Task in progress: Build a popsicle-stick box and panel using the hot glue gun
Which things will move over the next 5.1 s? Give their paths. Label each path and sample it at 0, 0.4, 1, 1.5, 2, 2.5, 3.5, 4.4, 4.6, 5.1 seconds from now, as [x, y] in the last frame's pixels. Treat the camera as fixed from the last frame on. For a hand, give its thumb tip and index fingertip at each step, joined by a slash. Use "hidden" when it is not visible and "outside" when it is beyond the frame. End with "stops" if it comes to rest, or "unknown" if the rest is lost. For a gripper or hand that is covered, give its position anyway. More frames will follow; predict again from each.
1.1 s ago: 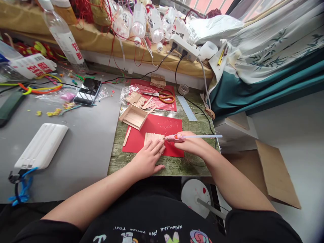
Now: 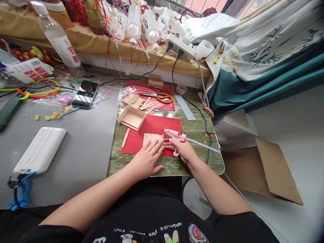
right hand: [168, 139]/[167, 137] [168, 139]/[167, 138] [169, 140]/[167, 139] [168, 140]/[167, 138] [169, 140]/[167, 139] [169, 140]/[167, 136] [174, 143]/[174, 146] [172, 145]/[168, 138] stops

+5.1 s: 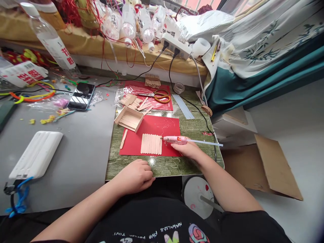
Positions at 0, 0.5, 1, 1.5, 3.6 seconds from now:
left hand: [154, 178]/[145, 182] [154, 178]/[145, 182] [154, 178]/[145, 181] [154, 177]/[146, 181] [148, 164]/[150, 160]

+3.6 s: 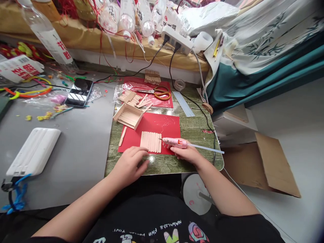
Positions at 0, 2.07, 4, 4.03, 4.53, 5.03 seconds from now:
pink hot glue gun: [177, 142] [176, 148] stops
left hand: [147, 161]/[149, 157] [145, 155]/[148, 150] stops
right hand: [171, 149]/[167, 142] [172, 155]/[177, 156] [174, 156]/[179, 157] [174, 156]/[179, 157] [174, 156]/[179, 156] [174, 154]/[179, 155]

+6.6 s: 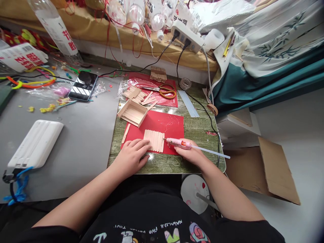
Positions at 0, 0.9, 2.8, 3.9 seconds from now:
pink hot glue gun: [180, 143] [181, 135] [171, 144] [156, 146]
left hand: [148, 155]/[152, 148] [148, 155]/[152, 148] [136, 157]/[140, 153] [136, 159]/[142, 149]
right hand: [175, 148]/[176, 148] [175, 140]/[172, 135] [168, 151]/[169, 151] [158, 153]/[155, 154]

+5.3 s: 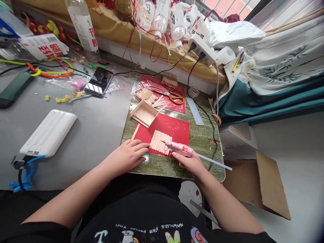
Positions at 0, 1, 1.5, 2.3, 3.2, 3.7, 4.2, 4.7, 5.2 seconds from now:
pink hot glue gun: [179, 148] [169, 149] [169, 149] [168, 150] [169, 149] [169, 149] [168, 150] stops
right hand: [172, 153]/[169, 146] [164, 154]/[167, 155] stops

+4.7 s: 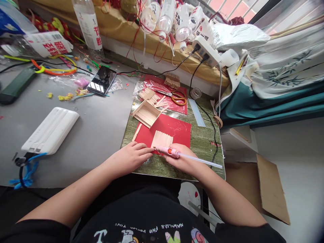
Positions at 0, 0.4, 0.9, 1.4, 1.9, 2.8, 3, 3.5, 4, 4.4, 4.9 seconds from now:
pink hot glue gun: [169, 151] [168, 151] [168, 151] [169, 150] [171, 150] [174, 148] [176, 147] [177, 147] [176, 147] [176, 148] [179, 146]
right hand: [164, 155]/[171, 158] [164, 154]/[170, 159] [164, 154]/[171, 158] [165, 155]/[171, 158] [167, 153]/[169, 157] [170, 152]/[177, 156] [171, 150]/[180, 155] [172, 151]/[179, 156] [170, 151]/[179, 156] [170, 151]/[180, 156] [176, 151]/[184, 155]

